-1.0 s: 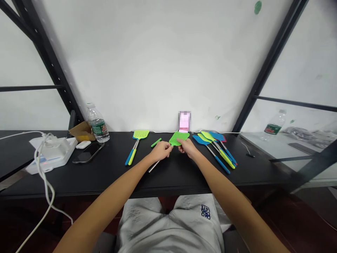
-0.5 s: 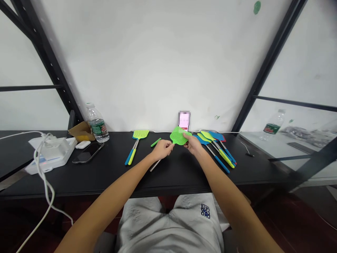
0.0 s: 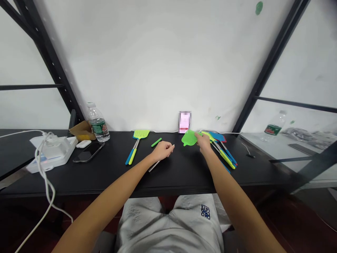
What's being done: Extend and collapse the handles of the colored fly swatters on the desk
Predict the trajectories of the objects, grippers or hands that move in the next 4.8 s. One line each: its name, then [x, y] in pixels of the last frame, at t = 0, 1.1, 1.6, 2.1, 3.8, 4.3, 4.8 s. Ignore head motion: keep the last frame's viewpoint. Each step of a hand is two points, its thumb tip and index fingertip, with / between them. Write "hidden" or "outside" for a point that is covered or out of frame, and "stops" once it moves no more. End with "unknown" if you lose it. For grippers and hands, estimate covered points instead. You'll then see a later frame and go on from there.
green fly swatter head: [190, 138] [183, 147] stops
green swatter's telescopic metal rod: [159, 161] [171, 148] [177, 142] [179, 140] [182, 137] [183, 137] [185, 138]
green handle grip: [156, 142] [156, 142] [156, 142] [156, 142] [163, 141] [166, 141] [168, 141]
left hand: [175, 146]/[171, 153] [174, 148]/[168, 152] [174, 148]/[169, 152] [174, 147]/[169, 151] [157, 144]/[158, 143] [159, 143]/[161, 142] [161, 144]/[163, 143]
right hand: [193, 133]/[194, 136] [172, 142]/[175, 150] [185, 132]/[186, 140] [188, 128]/[190, 138] [191, 131]/[189, 137] unknown

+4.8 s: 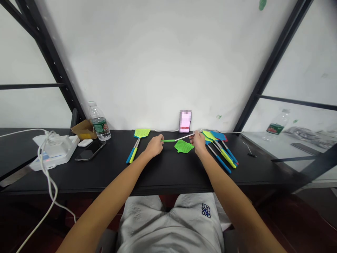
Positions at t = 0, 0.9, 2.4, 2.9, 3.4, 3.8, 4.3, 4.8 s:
green fly swatter head: [184, 146] [184, 146] [182, 146] [182, 149] [181, 148] [188, 137] stops
green swatter's telescopic metal rod: [185, 137] [186, 136] [176, 140] [176, 145] [173, 145] [174, 142] stops
green handle grip: [169, 141] [171, 141] [166, 147] [160, 155] [154, 162] hidden hidden hidden
left hand: [162, 143]/[164, 142] [169, 144]/[170, 147] [172, 146]/[169, 149] [176, 153]/[170, 152] [173, 151]/[169, 152] [173, 147]/[169, 151] stops
right hand: [195, 129]/[193, 134] [197, 129]/[194, 134] [180, 141]/[187, 141] [176, 150]/[186, 143] [180, 143]/[185, 147] [196, 133]/[194, 136] stops

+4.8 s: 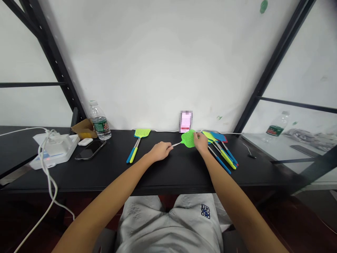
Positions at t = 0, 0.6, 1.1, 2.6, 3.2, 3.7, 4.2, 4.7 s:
green fly swatter head: [189, 139] [188, 137] [187, 131] [202, 132] [206, 131] [205, 130] [186, 122] [151, 119]
green swatter's telescopic metal rod: [176, 144] [175, 144] [175, 139] [183, 140] [184, 140] [183, 140] [172, 135] [149, 131]
left hand: [172, 148]/[170, 152] [173, 146]/[169, 152] [173, 143]/[171, 149] [173, 146]/[170, 150] [172, 146]/[170, 150] [172, 146]/[171, 150] [168, 140]/[168, 142] [151, 136]/[149, 140]
right hand: [195, 132]/[194, 137] [191, 132]/[194, 137] [196, 127]/[196, 135] [193, 132]/[193, 137] [196, 132]/[199, 135] [195, 130]/[196, 136] [176, 137]/[177, 142] [199, 141]/[202, 139]

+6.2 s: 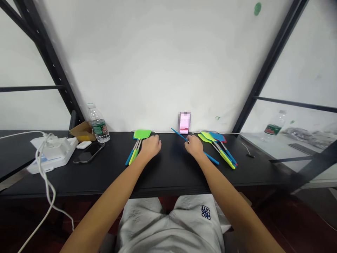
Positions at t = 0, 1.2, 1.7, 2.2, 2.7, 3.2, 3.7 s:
blue fly swatter head: [179, 134] [205, 135] [197, 136] [208, 131] [212, 135] [206, 133] [194, 133]
blue swatter's telescopic metal rod: [195, 145] [182, 144] [176, 145] [181, 142] [183, 139] [180, 143] [178, 145]
blue handle grip: [212, 159] [172, 149] [168, 150] [168, 148] [165, 149] hidden hidden
left hand: [160, 141]/[157, 141] [173, 152]/[172, 145] [174, 150]/[170, 152] [172, 149]/[169, 151] [168, 150]/[165, 149] [169, 148]/[167, 147] [176, 149]/[174, 152]
right hand: [188, 142]/[186, 142] [187, 136]/[185, 139] [176, 139]/[183, 146] [189, 133]/[193, 138] [194, 132]/[197, 136] [189, 131]/[192, 138] [181, 134]/[184, 144]

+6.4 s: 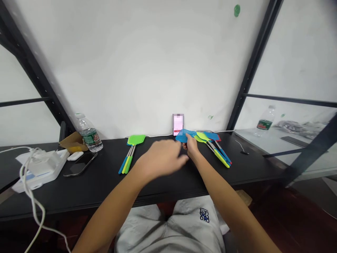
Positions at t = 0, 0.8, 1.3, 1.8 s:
left hand: [178, 150]/[173, 147] [177, 146]/[175, 153] [179, 147]/[177, 153] [179, 150]/[177, 156]

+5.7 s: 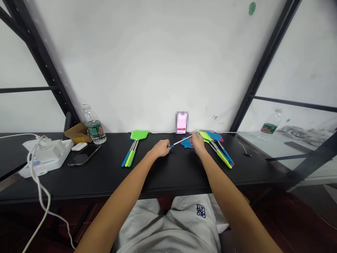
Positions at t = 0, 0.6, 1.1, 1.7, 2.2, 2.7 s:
left hand: [170, 148]/[169, 148] [172, 145]/[174, 145] [175, 144]/[174, 144] stops

